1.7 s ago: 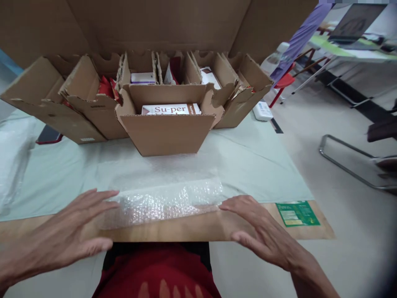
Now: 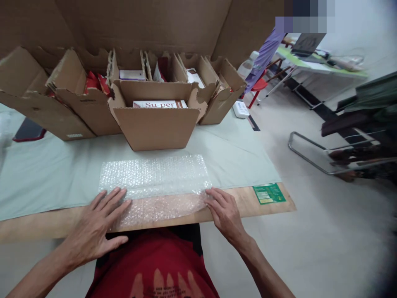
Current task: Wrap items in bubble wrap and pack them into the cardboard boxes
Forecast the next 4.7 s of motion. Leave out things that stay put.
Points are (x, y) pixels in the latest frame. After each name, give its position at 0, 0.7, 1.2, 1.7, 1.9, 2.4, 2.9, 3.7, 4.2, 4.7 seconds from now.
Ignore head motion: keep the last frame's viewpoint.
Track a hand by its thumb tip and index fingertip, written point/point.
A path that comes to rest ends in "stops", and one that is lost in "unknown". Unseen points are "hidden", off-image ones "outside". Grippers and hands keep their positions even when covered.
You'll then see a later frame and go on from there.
bubble wrap sheet: (155, 190) (161, 189) (158, 190) (128, 189) (126, 190) (111, 174) (115, 179) (126, 186) (128, 191) (152, 201)
left hand: (126, 230)/(132, 200) (114, 189)/(111, 190) (113, 195)/(105, 203) (99, 148)/(94, 132) (114, 191)/(123, 182) (107, 200)/(105, 188) (114, 211)/(104, 193) (113, 205)/(115, 194) (111, 203)/(116, 192) (147, 205)/(154, 193)
right hand: (212, 204)/(204, 202) (212, 186)/(215, 176) (202, 181)/(204, 184) (150, 224)/(146, 197) (149, 222)/(140, 209) (123, 187)/(128, 166) (136, 198)/(125, 200) (133, 199)/(126, 193) (131, 195)/(126, 190) (149, 205)/(145, 188)

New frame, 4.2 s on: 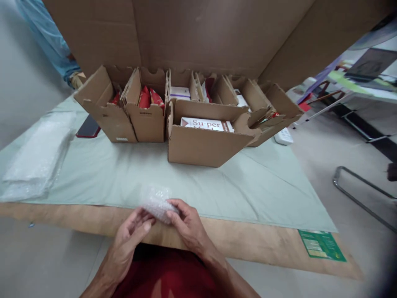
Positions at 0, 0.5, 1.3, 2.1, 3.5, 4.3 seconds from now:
bubble wrap sheet: (159, 204) (182, 221) (221, 89) (180, 125) (143, 173) (143, 173)
cardboard box with Super Meal carton: (207, 136) (207, 136) (207, 136) (207, 136) (186, 178) (218, 167)
left hand: (148, 217)/(149, 203) (180, 226)/(188, 215) (176, 130)/(184, 118) (177, 143)/(171, 123) (157, 198)/(146, 179) (182, 196)/(169, 166)
right hand: (166, 212)/(160, 205) (185, 229)/(182, 208) (239, 99)/(227, 95) (183, 124)/(172, 124) (220, 203)/(226, 177) (242, 183)/(241, 173)

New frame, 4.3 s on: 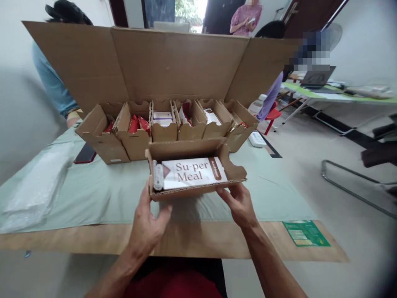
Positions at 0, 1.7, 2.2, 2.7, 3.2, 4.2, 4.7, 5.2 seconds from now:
cardboard box with Super Meal carton: (192, 171) (218, 203) (281, 170) (279, 168) (267, 151) (248, 125) stops
cardboard box with clear and red snack bag: (239, 127) (239, 127) (239, 127) (239, 127) (239, 127) (239, 127) (255, 148) (290, 197)
left hand: (167, 200)/(154, 177) (190, 241)/(177, 215) (283, 245)/(271, 207) unknown
right hand: (213, 182)/(214, 175) (265, 193)/(245, 185) unknown

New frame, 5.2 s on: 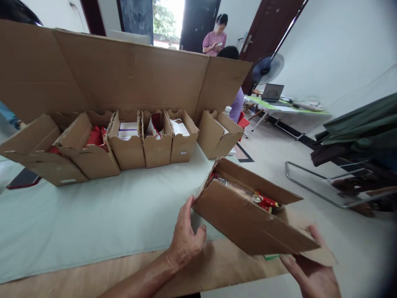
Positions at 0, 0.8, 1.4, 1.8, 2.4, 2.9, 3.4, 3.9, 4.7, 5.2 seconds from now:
cardboard box with clear and red snack bag: (248, 211) (145, 163) (142, 165) stops
bubble wrap sheet: hidden hidden outside outside (129, 230) (155, 214) (156, 219) (150, 232) stops
left hand: (199, 227)/(191, 197) (124, 203)/(114, 184) outside outside (140, 231)/(144, 238) (115, 271)/(117, 283) (122, 203)/(124, 194) (102, 243)/(102, 225) (129, 222)/(130, 200) (118, 260)/(125, 232)

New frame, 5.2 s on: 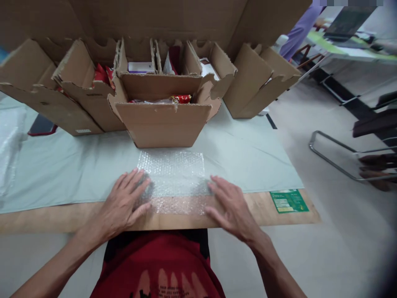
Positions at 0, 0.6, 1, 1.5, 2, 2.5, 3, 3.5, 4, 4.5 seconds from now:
bubble wrap sheet: (172, 184) (168, 190) (165, 202) (170, 191) (170, 190) (167, 197) (162, 182) (160, 181) (160, 186) (158, 199)
left hand: (146, 201)/(150, 181) (138, 225)/(154, 197) (131, 231)/(142, 214) (137, 191)/(136, 196) (134, 189)/(137, 175) (157, 173)/(167, 165) (151, 201)/(155, 188) (154, 203)/(155, 189) (150, 186)/(151, 178) (153, 197)/(156, 193)
right hand: (206, 204)/(205, 185) (196, 226)/(190, 213) (204, 233)/(197, 235) (201, 182)/(199, 181) (195, 180)/(195, 181) (182, 220)/(176, 208) (184, 210)/(184, 189) (176, 200)/(165, 196) (168, 198)/(163, 190) (166, 206)/(163, 197)

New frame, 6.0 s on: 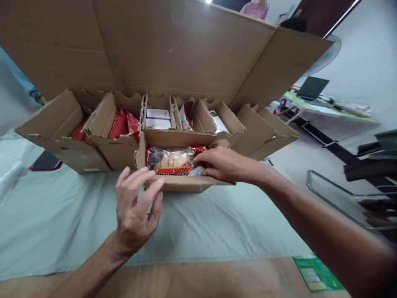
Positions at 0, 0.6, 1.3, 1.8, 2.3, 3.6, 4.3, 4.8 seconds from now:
cardboard box with clear and red snack bag: (180, 166) (181, 168) (194, 204) (249, 239) hidden (266, 169) (267, 170) hidden
bubble wrap sheet: (197, 171) (205, 188) (218, 218) hidden hidden hidden hidden hidden
cardboard box with white packet: (223, 123) (223, 123) (223, 123) (223, 123) (223, 123) (223, 123) (222, 129) (229, 135)
left hand: (156, 191)/(165, 180) (159, 189)/(150, 168) (154, 253)/(143, 218) (201, 225)/(197, 197) (196, 218)/(188, 192) (190, 221)/(197, 207) (232, 141)/(236, 127) (234, 151)/(234, 143)
right hand: (205, 168)/(196, 168) (209, 182)/(205, 174) (235, 228)/(229, 208) unknown

